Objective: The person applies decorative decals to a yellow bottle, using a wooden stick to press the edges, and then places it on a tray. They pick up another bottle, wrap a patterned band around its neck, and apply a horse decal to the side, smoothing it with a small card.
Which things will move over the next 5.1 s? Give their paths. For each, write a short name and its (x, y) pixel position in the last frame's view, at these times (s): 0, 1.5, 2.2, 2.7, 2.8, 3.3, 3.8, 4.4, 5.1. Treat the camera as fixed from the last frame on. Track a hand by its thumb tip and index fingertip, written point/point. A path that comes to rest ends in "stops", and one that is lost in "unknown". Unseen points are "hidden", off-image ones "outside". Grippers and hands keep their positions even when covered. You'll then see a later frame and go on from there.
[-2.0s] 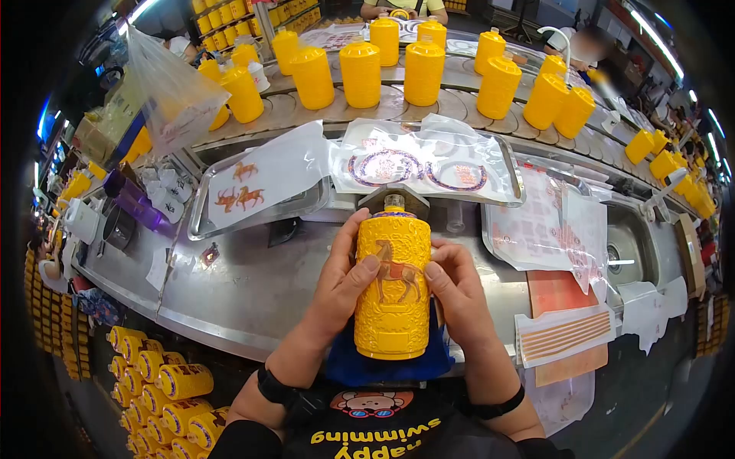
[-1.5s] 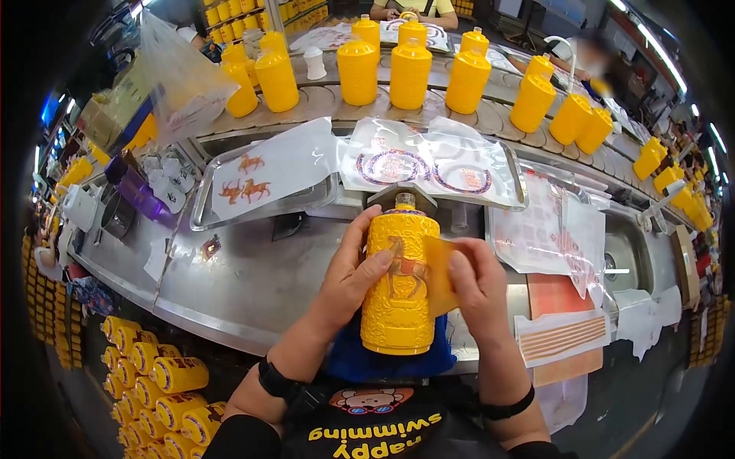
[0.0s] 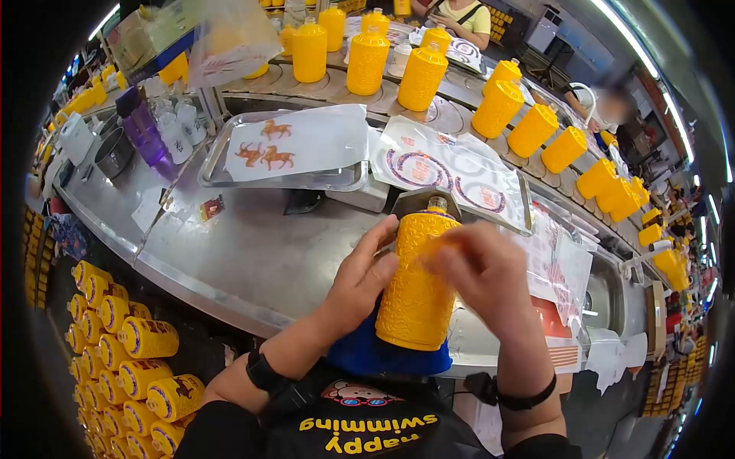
yellow bottle with horse decal: (419, 279) (435, 279) (437, 280) (434, 280) (429, 280) (434, 277) (439, 280) (442, 281) (427, 281)
small orange smoothing card: (441, 248) (465, 316) (465, 301) (457, 291) (459, 291) (460, 284) (463, 288) (479, 300) (516, 304)
left hand: (397, 263)/(395, 222) (427, 308)/(432, 255) (430, 358)/(448, 300) (435, 354)/(424, 262) (422, 352)/(406, 258) (438, 324)/(424, 238) (438, 310)/(435, 229) (446, 355)/(470, 299) (412, 346)/(406, 267)
right hand: (446, 255)/(451, 244) (467, 307)/(473, 303) (474, 283)/(469, 284) (469, 272)/(461, 271) (470, 276)/(462, 276) (472, 265)/(463, 266) (476, 272)/(465, 273) (492, 287)/(488, 285) (447, 337)/(452, 327)

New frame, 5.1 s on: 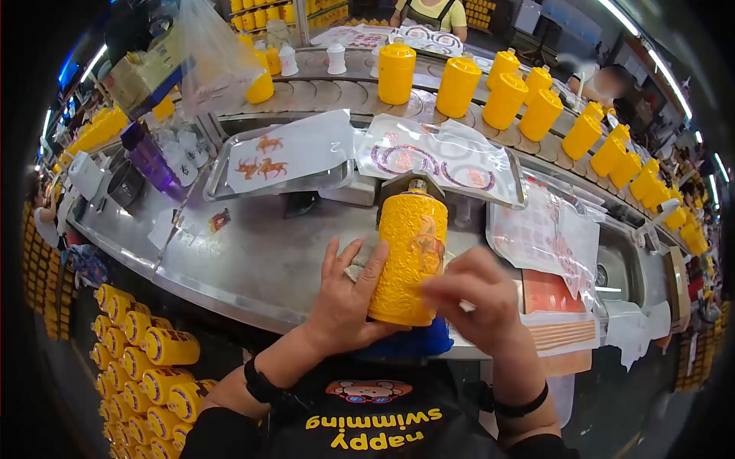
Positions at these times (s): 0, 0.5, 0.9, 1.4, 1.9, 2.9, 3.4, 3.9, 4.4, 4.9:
small orange smoothing card: (505, 274) (532, 274) hidden hidden hidden hidden hidden hidden (455, 302) hidden
left hand: (404, 325)/(383, 245) (396, 324)/(374, 251) (396, 323)/(375, 248) (392, 326)/(372, 250) (390, 326)/(373, 251) (393, 322)/(372, 247) (394, 327)/(374, 248) (413, 290)/(414, 275) (397, 290)/(402, 283) (397, 291)/(395, 283)
right hand: (426, 307)/(425, 294) (536, 267)/(532, 247) (501, 180)/(482, 175) (517, 162)/(504, 158) (509, 158)/(519, 159) (509, 167)/(522, 170) (516, 166)/(520, 166) (430, 296)/(433, 286) (422, 292)/(425, 285) (410, 304)/(415, 295)

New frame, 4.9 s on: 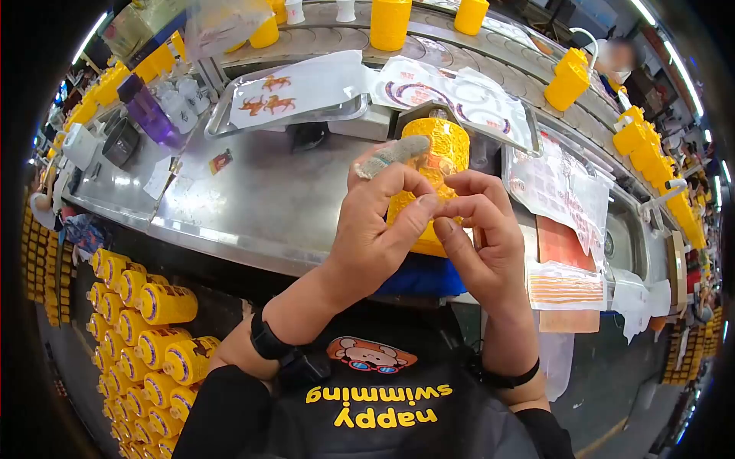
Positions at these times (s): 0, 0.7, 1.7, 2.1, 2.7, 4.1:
left hand: (428, 209)/(424, 202) (407, 229)/(394, 168) (424, 200)/(402, 146) (424, 202)/(400, 150) unknown
right hand: (440, 226)/(446, 215) (452, 210)/(453, 205) (446, 208)/(463, 206) (443, 210)/(462, 205) (445, 216)/(462, 206) (481, 214)/(489, 193)

